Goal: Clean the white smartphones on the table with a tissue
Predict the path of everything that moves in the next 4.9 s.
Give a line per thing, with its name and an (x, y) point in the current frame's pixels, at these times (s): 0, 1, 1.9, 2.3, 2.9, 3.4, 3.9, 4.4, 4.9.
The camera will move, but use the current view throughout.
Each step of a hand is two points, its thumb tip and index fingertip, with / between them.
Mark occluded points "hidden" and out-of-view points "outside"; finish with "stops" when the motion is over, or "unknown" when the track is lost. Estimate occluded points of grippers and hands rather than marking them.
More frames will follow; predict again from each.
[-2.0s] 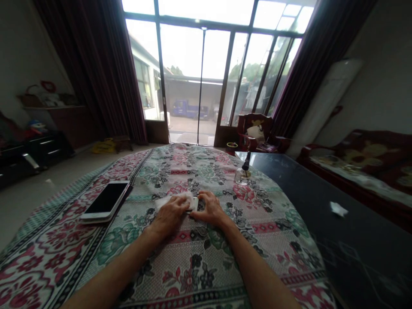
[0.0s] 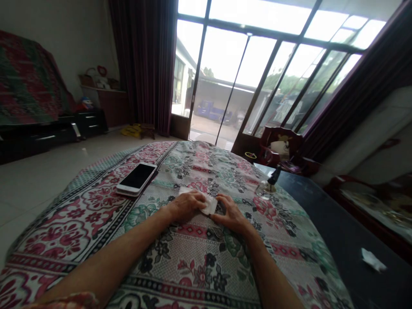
small white smartphone: (207, 205) (206, 195) (204, 196) (203, 192) (206, 198) (206, 198) (202, 193) (207, 200) (203, 195)
white tissue: (205, 202) (199, 197) (189, 184) (206, 196) (197, 188) (198, 186) (206, 199) (201, 190) (185, 176)
left hand: (199, 207)/(204, 211) (199, 204)/(202, 205) (191, 192)/(195, 191) (207, 206)/(210, 204) (199, 197)/(202, 198) (200, 194)/(204, 194) (206, 204)/(208, 204) (202, 199)/(205, 199) (180, 181)/(189, 181)

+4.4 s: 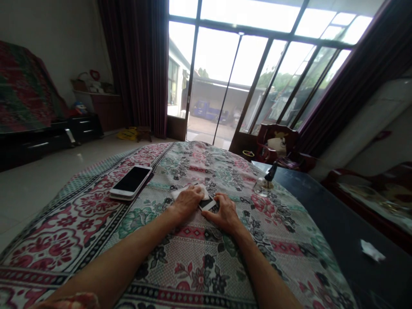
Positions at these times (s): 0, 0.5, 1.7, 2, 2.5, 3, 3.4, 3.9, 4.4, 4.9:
small white smartphone: (204, 200) (200, 195) (203, 189) (204, 190) (202, 191) (203, 189) (203, 193) (198, 197) stops
white tissue: (198, 191) (181, 177) (188, 176) (192, 176) (189, 176) (192, 175) (194, 183) (189, 179) (198, 189) (195, 185)
left hand: (199, 200)/(202, 199) (176, 182)/(185, 181) (181, 182)/(191, 179) (185, 183)/(195, 179) (188, 186)/(195, 180) (191, 185)/(198, 178) (190, 189)/(195, 182) (185, 186)/(191, 185) (194, 196)/(202, 196) (191, 191)/(198, 192)
right hand: (204, 212)/(212, 199) (204, 212)/(210, 195) (211, 196)/(212, 198) (214, 195)/(213, 199) (211, 197)/(215, 197) (213, 193)/(217, 197) (209, 200)/(216, 199) (205, 204)/(210, 201) (210, 202)/(211, 201) (206, 215)/(208, 209)

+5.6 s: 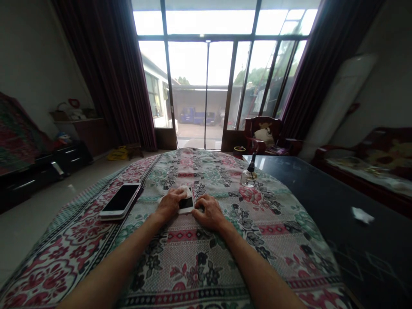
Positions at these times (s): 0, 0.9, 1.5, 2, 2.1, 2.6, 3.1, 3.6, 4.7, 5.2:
white tissue: (184, 191) (181, 189) (178, 203) (181, 206) (178, 206) (186, 204) (186, 202) (184, 206) (185, 200) (183, 186)
left hand: (178, 201)/(189, 198) (175, 195)/(183, 194) (171, 209)/(181, 210) (175, 211)/(184, 212) (172, 211)/(182, 213) (182, 211)/(190, 212) (182, 207)/(190, 208) (181, 211)/(188, 212) (182, 207)/(189, 207) (182, 191)/(191, 190)

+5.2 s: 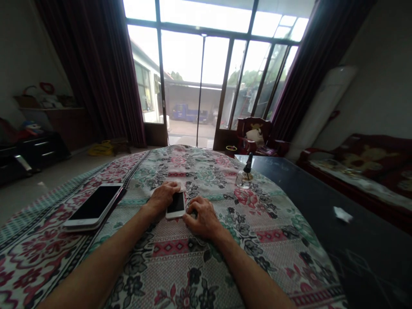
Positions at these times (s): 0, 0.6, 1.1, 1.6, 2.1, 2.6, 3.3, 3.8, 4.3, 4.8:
white tissue: (174, 187) (175, 188) (165, 186) (166, 185) (171, 190) (175, 196) (168, 194) (168, 199) (173, 194) (177, 190)
left hand: (172, 193)/(183, 191) (175, 193)/(181, 194) (170, 192)/(173, 194) (168, 192)/(172, 192) (169, 195)/(172, 198) (175, 199)/(178, 202) (166, 199)/(166, 202) (167, 202)/(166, 206) (171, 198)/(174, 202) (178, 196)/(182, 198)

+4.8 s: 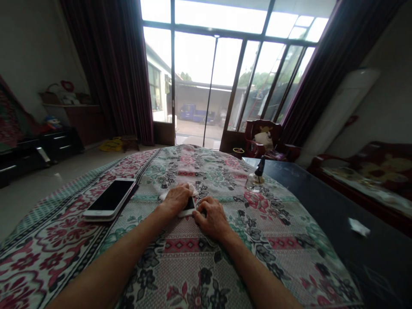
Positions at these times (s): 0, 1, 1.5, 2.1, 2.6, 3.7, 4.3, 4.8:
white tissue: (187, 190) (184, 191) (181, 199) (182, 187) (182, 202) (184, 204) (183, 185) (187, 201)
left hand: (188, 195)/(191, 198) (181, 199)/(188, 199) (175, 209)/(185, 206) (180, 191)/(187, 192) (179, 212)/(188, 208) (182, 216)/(190, 212) (180, 191)/(188, 192) (188, 213)/(192, 211)

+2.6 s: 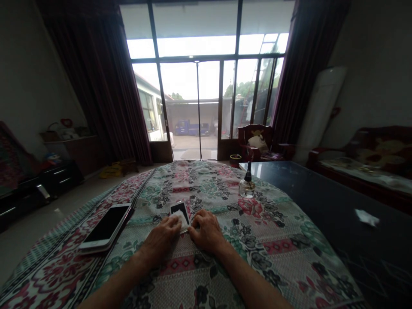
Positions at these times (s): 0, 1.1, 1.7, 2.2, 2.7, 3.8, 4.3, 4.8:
white tissue: (177, 220) (179, 222) (177, 202) (181, 218) (182, 203) (177, 202) (177, 221) (177, 219)
left hand: (174, 231)/(183, 225) (177, 234)/(186, 229) (175, 209)/(183, 208) (183, 230)/(188, 228) (178, 208)/(187, 208) (173, 209)/(181, 209) (172, 231)/(182, 225) unknown

